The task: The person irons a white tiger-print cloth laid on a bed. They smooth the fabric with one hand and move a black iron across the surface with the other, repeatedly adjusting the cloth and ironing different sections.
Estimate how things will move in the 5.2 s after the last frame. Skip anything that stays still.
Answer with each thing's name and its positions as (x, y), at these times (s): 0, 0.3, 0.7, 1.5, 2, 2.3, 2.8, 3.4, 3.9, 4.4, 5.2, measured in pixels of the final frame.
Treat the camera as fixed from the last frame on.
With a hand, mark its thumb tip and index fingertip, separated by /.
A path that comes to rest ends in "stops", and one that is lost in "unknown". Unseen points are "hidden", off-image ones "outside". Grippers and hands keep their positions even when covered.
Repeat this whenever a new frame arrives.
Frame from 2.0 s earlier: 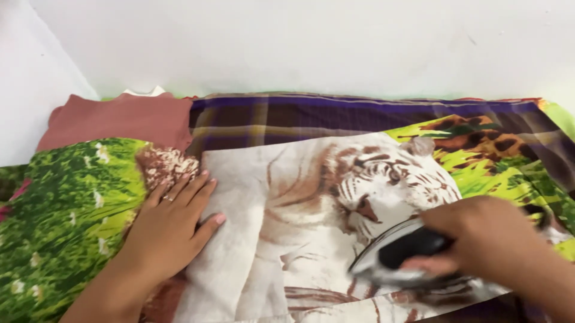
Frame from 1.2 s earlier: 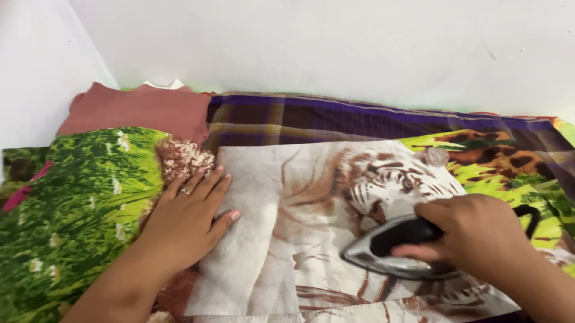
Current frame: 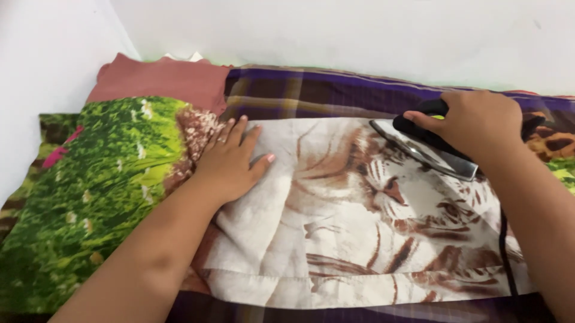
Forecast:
black and silver clothes iron: (431, 144) (356, 172) (367, 162) (430, 179) (367, 184) (536, 186) (484, 215) (332, 256) (570, 214) (363, 245) (567, 187)
left hand: (271, 155)/(257, 125) (255, 152)/(256, 130) (246, 153)/(248, 129) (254, 155)/(252, 131) (264, 161)/(251, 134) (270, 163)/(258, 134) (272, 160)/(258, 130) (260, 163)/(250, 136) (264, 162)/(255, 133) (267, 165)/(257, 138) (264, 167)/(256, 139)
right hand: (407, 116)/(459, 126) (337, 174)/(360, 147) (341, 137)/(378, 131) (408, 171)/(438, 150) (339, 177)/(374, 158) (518, 162)/(541, 159) (468, 204)/(516, 201) (311, 267)/(346, 227) (555, 188)/outside (342, 253)/(369, 217) (544, 150)/outside

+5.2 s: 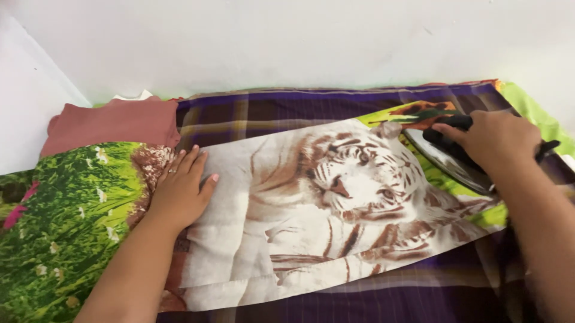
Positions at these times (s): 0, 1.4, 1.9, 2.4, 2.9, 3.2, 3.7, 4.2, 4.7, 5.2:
black and silver clothes iron: (456, 153) (375, 211) (423, 199) (249, 249) (420, 202) (422, 191) (252, 215) (399, 165) (365, 219) (246, 187)
left hand: (215, 175)/(206, 152) (208, 176)/(200, 153) (206, 174)/(199, 151) (206, 178)/(198, 156) (208, 179)/(200, 156) (207, 179)/(200, 155) (203, 177)/(202, 155) (199, 170)/(197, 150) (200, 172)/(201, 151) (193, 175)/(196, 150)
right hand: (434, 126)/(481, 136) (356, 215)/(387, 194) (406, 197)/(434, 184) (227, 260)/(252, 219) (402, 200)/(432, 181) (403, 182)/(436, 169) (233, 220)/(262, 191) (371, 141)/(422, 148) (347, 219)/(384, 213) (223, 191)/(252, 164)

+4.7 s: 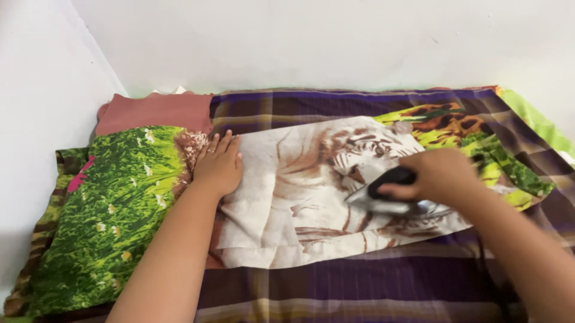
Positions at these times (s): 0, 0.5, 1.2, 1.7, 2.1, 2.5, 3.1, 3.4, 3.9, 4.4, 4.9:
black and silver clothes iron: (395, 193) (287, 162) (385, 186) (412, 134) (289, 177) (328, 141) (381, 172) (321, 204) (273, 153) (368, 188) (379, 175)
left hand: (239, 154)/(238, 136) (231, 157)/(234, 135) (231, 156)/(235, 136) (234, 157)/(237, 138) (230, 157)/(233, 139) (233, 155)/(234, 139) (234, 152)/(234, 137) (230, 151)/(231, 136) (221, 152)/(225, 131) (234, 153)/(230, 134) (236, 155)/(233, 137)
right hand: (379, 192)/(412, 187) (268, 165)/(292, 143) (367, 185)/(386, 167) (389, 119)/(425, 117) (274, 184)/(290, 158) (308, 125)/(333, 122) (365, 165)/(385, 147) (305, 210)/(333, 183) (250, 150)/(275, 136) (351, 190)/(379, 174) (365, 175)/(386, 161)

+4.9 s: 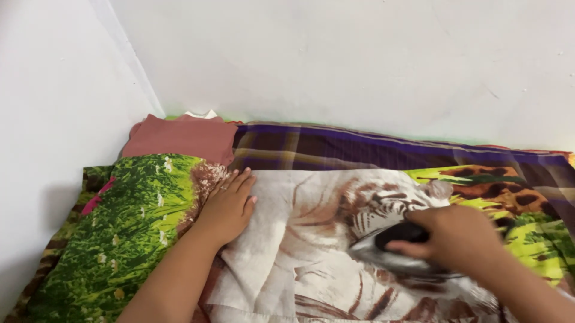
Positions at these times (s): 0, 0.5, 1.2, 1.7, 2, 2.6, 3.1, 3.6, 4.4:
black and silver clothes iron: (406, 249) (276, 268) (494, 255) (298, 272) (308, 196) (423, 302) (469, 230) (281, 265) (379, 306)
left hand: (254, 197)/(254, 176) (250, 196)/(253, 176) (260, 203)/(255, 178) (238, 199)/(241, 170) (234, 197)/(232, 163) (254, 204)/(248, 179) (254, 203)/(248, 177) (220, 187)/(231, 165) (253, 204)/(248, 179)
right hand: (390, 247)/(417, 233) (251, 280)/(290, 248) (477, 242)/(522, 245) (279, 284)/(310, 244) (288, 186)/(320, 179) (408, 310)/(448, 293) (453, 222)/(472, 194) (255, 270)/(300, 243) outside/(399, 303)

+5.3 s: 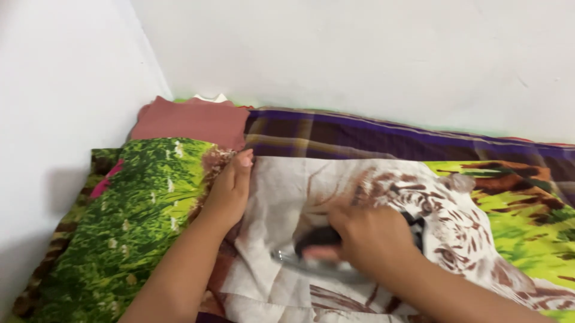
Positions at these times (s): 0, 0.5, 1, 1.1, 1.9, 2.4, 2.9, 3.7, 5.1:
black and silver clothes iron: (325, 253) (310, 214) (470, 221) (492, 198) (430, 178) (410, 182) (295, 200) (268, 259) (317, 230)
left hand: (245, 158)/(251, 150) (257, 176)/(250, 154) (266, 184)/(258, 157) (268, 183)/(258, 157) (265, 182)/(256, 155) (263, 179)/(254, 154) (233, 172)/(231, 151) (209, 171)/(208, 144) (221, 180)/(211, 150)
right hand: (306, 256)/(342, 223) (290, 219)/(322, 198) (449, 202)/(492, 206) (474, 170)/(530, 178) (408, 155)/(450, 163) (388, 168)/(423, 158) (278, 202)/(307, 177) (255, 281)/(288, 234) (297, 236)/(317, 204)

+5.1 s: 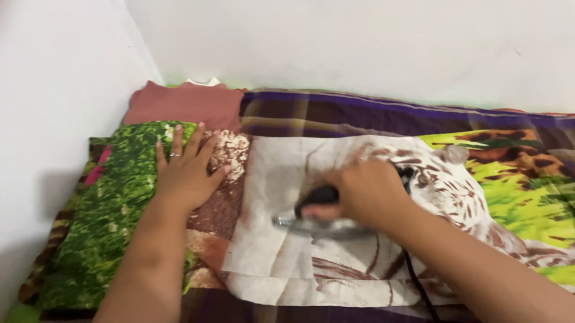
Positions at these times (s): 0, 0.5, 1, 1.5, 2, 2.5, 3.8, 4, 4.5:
black and silver clothes iron: (328, 215) (397, 187) (392, 229) (464, 172) (465, 247) (501, 165) (457, 213) (408, 227) (372, 195)
left hand: (228, 167)/(216, 137) (230, 171)/(217, 138) (227, 168)/(215, 138) (228, 168)/(217, 134) (228, 168)/(215, 134) (228, 169)/(214, 135) (229, 170)/(217, 133) (239, 172)/(230, 148) (312, 297)/(315, 269)
right hand: (308, 222)/(327, 190) (376, 185)/(413, 173) (375, 231)/(403, 208) (442, 144)/(493, 147) (446, 243)/(494, 242) (476, 137)/(526, 161) (444, 209)/(475, 205) (399, 232)/(423, 207) (352, 196)/(389, 178)

